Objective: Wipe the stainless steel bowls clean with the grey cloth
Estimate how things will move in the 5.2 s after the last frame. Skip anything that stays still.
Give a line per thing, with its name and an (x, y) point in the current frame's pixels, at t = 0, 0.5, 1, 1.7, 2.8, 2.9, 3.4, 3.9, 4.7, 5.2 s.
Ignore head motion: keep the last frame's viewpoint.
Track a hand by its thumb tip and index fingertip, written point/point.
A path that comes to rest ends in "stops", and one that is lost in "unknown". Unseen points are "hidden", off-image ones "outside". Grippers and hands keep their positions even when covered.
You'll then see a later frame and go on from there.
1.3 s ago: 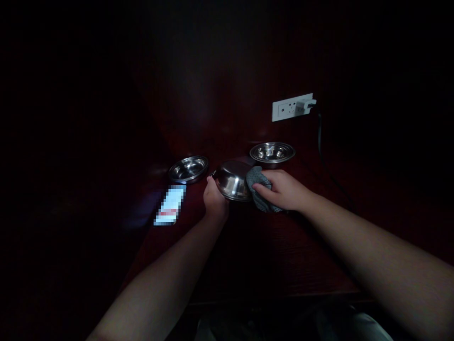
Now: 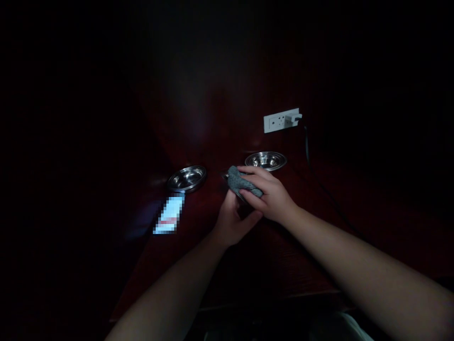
large stainless steel bowl: (240, 188) (239, 183) (248, 199) (248, 177) (242, 179) (245, 180) (240, 177) (248, 181) (248, 185) (246, 180)
grey cloth: (243, 184) (255, 179) (277, 190) (262, 156) (267, 171) (267, 187) (261, 206) (262, 160) (257, 156) (263, 207)
left hand: (261, 209)/(251, 181) (252, 209)/(261, 202) (269, 235)/(271, 229) (251, 206)/(258, 198) (235, 210)/(246, 198) (237, 212)/(249, 198) (235, 210)/(243, 199) (240, 209)/(248, 204) (244, 209)/(253, 202) (242, 209)/(249, 202)
right hand: (241, 192)/(233, 180) (256, 192)/(248, 173) (278, 201)/(271, 184) (262, 164)/(255, 161) (257, 174)/(257, 178) (254, 179)/(255, 180) (245, 190)/(248, 191) (260, 170)/(255, 167) (266, 166)/(255, 161) (254, 170)/(251, 174)

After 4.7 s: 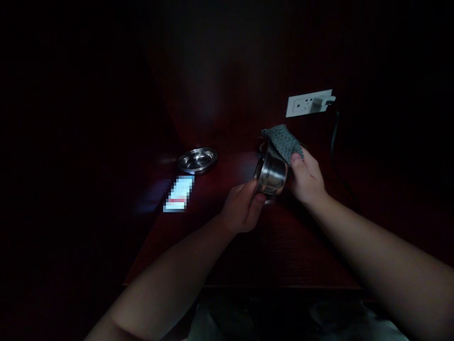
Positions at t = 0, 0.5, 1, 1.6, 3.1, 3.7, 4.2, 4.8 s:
large stainless steel bowl: (271, 173) (271, 167) (269, 168) (269, 173) (241, 143) (248, 151) (263, 169) (277, 176)
grey cloth: (284, 143) (279, 198) (280, 174) (281, 143) (266, 186) (272, 178) (287, 155) (289, 149)
left hand: (265, 198)/(274, 192) (264, 198)/(269, 192) (269, 201)/(269, 197) (264, 199)/(269, 195) (261, 188)/(266, 169) (265, 189)/(268, 184) (270, 193)/(273, 193) (266, 204)/(280, 202)
right hand: (294, 154)/(279, 149) (275, 159)/(270, 163) unknown

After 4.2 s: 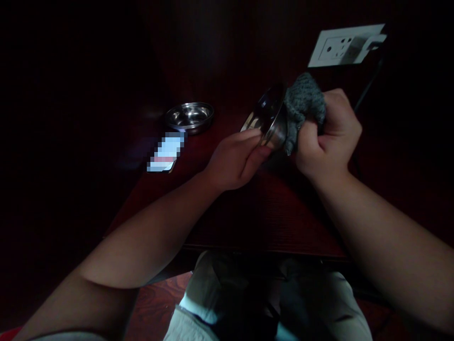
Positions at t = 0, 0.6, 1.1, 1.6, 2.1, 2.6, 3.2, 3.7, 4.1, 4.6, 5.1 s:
large stainless steel bowl: (267, 120) (286, 129) (269, 108) (259, 89) (251, 82) (263, 112) (279, 122) (282, 137) (284, 138) (281, 122) (281, 127)
grey cloth: (303, 104) (304, 103) (272, 163) (266, 157) (272, 155) (286, 134) (313, 106) (313, 102) (306, 106) (295, 132) (301, 94)
left hand: (272, 152)/(273, 157) (264, 165)/(280, 167) (243, 157)/(275, 148) (251, 145)/(275, 138) (262, 139)/(271, 131) (268, 142)/(261, 154) (278, 156)/(276, 161) (275, 162)/(278, 164) (269, 166)/(271, 172) (256, 158)/(275, 161) (262, 159)/(280, 160)
right hand: (309, 119)/(295, 115) (298, 115)/(290, 114) (263, 146)/(260, 141) (261, 155)/(260, 145) (262, 155)/(261, 145) (285, 127)/(283, 115) (304, 121)/(308, 98) (311, 113)/(313, 100) (302, 118)/(301, 107) (282, 133)/(275, 126) (303, 112)/(293, 98)

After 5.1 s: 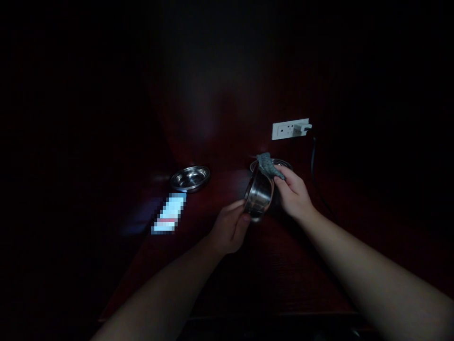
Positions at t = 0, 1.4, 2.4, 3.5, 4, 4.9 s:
large stainless steel bowl: (259, 193) (248, 202) (257, 194) (258, 194) (258, 195) (261, 187)
grey cloth: (269, 167) (250, 182) (264, 169) (265, 169) (265, 169) (279, 209)
left hand: (250, 218)/(265, 216) (245, 210)/(255, 215) (252, 218)/(266, 216) (257, 219)/(267, 218) (260, 219)/(266, 219) (264, 222)/(268, 210)
right hand: (274, 177)/(265, 169) (262, 201)/(249, 182) (271, 177)/(261, 172) (272, 177)/(263, 172) (271, 178)/(263, 171) (274, 174)/(261, 178)

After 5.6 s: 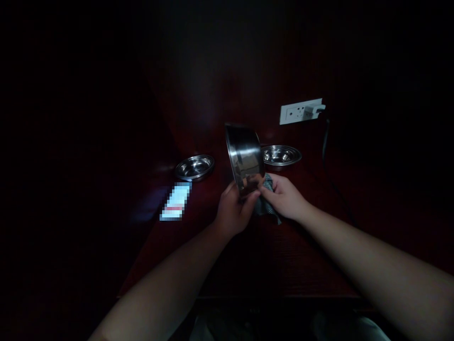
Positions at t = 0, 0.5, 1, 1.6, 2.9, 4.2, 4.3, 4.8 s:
large stainless steel bowl: (245, 158) (238, 151) (243, 152) (246, 169) (251, 173) (254, 174) (254, 175) (252, 179)
grey cloth: (267, 200) (261, 195) (260, 195) (267, 186) (268, 186) (293, 182) (295, 184) (286, 178)
left hand: (258, 194)/(260, 183) (255, 194)/(259, 177) (246, 190)/(258, 182) (247, 189)/(248, 201) (243, 188)/(258, 193) (260, 194)/(261, 190) (260, 195)/(261, 193) (261, 198)/(262, 195)
right hand: (255, 188)/(256, 189) (254, 195)/(248, 190) (259, 197)/(264, 199) (264, 183)/(268, 184) (264, 182)/(261, 178) (292, 161)/(290, 178) (294, 163)/(294, 178) (284, 174)/(286, 157)

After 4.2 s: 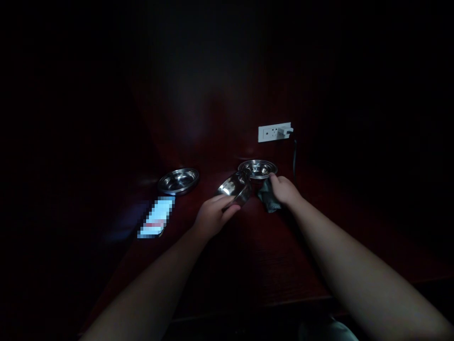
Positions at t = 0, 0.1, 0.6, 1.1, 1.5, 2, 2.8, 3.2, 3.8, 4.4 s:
large stainless steel bowl: (233, 189) (234, 190) (232, 194) (231, 194) (229, 191) (233, 186) (244, 173) (246, 171) (250, 173) (251, 173)
smaller stainless steel bowl: (258, 170) (258, 170) (257, 171) (256, 171) (258, 169) (259, 166) (269, 155) (263, 156) (254, 165) (254, 166)
left hand: (238, 208)/(240, 205) (239, 209)/(240, 207) (240, 212)/(241, 209) (236, 212)/(237, 210) (234, 209)/(234, 205) (234, 202)/(234, 194) (247, 185)/(246, 182) (249, 181)/(248, 175) (249, 181)/(238, 169) (251, 181)/(235, 168)
right hand: (268, 176)/(267, 191) (269, 178)/(271, 191) (263, 187)/(264, 172) (260, 182)/(262, 176) (260, 179)/(261, 178) (266, 170)/(265, 173) (273, 168)/(269, 167) (267, 169)/(265, 168) (261, 171)/(260, 171) (259, 174)/(261, 172)

